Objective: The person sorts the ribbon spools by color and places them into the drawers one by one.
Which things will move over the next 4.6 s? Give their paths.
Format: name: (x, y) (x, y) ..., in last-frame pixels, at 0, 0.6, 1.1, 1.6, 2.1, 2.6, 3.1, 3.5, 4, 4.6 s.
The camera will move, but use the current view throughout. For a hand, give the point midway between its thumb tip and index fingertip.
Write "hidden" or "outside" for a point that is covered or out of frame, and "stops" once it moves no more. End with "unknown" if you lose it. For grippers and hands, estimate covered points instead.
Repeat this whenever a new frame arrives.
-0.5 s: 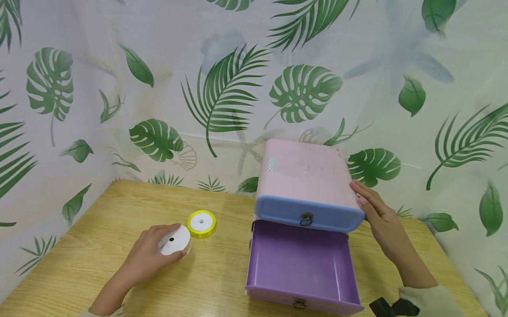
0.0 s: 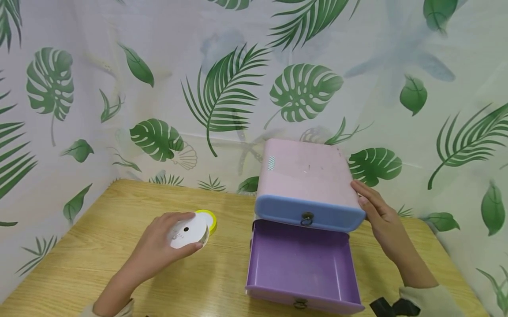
white ribbon spool: (187, 232) (229, 234) (263, 245) (284, 255) (288, 260) (279, 271) stops
left hand: (212, 224) (250, 230) (280, 245) (299, 256) (302, 260) (302, 256) (304, 250) (302, 258) (300, 291) (295, 308)

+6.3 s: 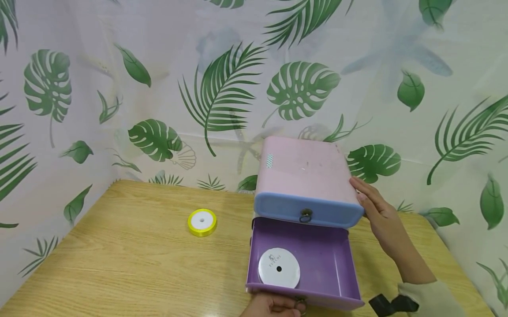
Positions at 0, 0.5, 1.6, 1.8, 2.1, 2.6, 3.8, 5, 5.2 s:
purple drawer with ring pull: (303, 264) (302, 262) (303, 247) (303, 245) (302, 240) (300, 236) stops
left hand: (305, 298) (303, 294) (307, 259) (307, 254) (305, 244) (303, 238) (299, 243) (294, 250) (295, 251)

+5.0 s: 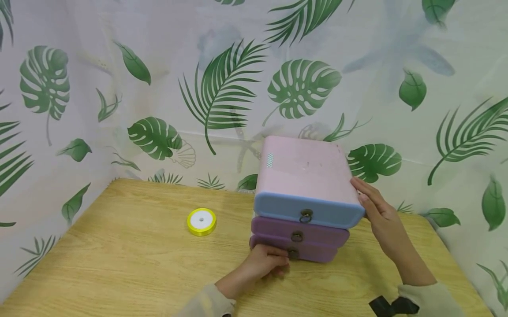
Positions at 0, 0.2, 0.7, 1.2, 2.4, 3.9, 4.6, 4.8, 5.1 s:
purple drawer with ring pull: (294, 251) (294, 251) (295, 251) (296, 252) (298, 260) (303, 262) stops
left hand: (294, 250) (294, 251) (301, 254) (301, 254) (301, 259) (297, 246) (304, 246) stops

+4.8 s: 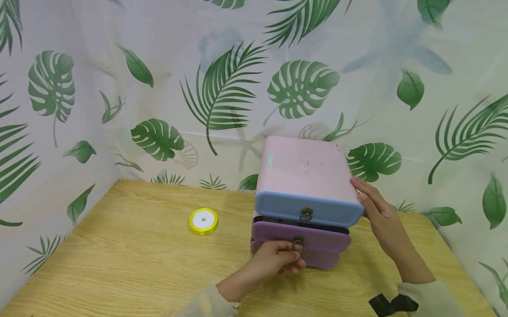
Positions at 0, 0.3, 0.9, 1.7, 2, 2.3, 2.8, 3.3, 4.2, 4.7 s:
purple drawer with ring pull: (306, 259) (306, 259) (306, 259) (306, 259) (306, 259) (306, 259) (306, 259) (306, 259) (294, 253) (295, 252)
left hand: (305, 245) (307, 244) (308, 243) (306, 239) (303, 245) (299, 250) (294, 250) (294, 253) (302, 258) (302, 259)

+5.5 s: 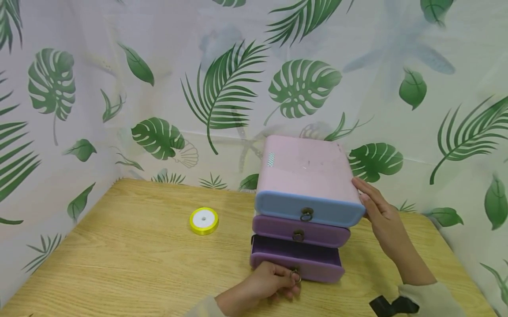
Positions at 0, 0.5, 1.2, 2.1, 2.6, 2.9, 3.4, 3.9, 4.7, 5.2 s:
purple drawer with ring pull: (297, 260) (298, 267) (298, 274) stops
left hand: (302, 271) (304, 285) (302, 300) (289, 301) (273, 289) (260, 266) (242, 226) (230, 211) (219, 211) (218, 215)

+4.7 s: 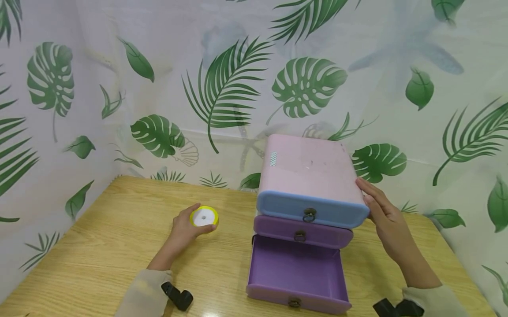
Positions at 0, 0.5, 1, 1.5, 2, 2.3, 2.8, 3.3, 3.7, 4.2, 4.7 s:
yellow ribbon spool: (204, 218) (204, 219) (205, 218) (211, 220) (227, 233) (244, 245) (265, 258) (274, 262) (274, 274) stops
left hand: (219, 210) (218, 214) (218, 212) (224, 214) (239, 225) (254, 237) (274, 249) (282, 253) (283, 253) (289, 258) (293, 287)

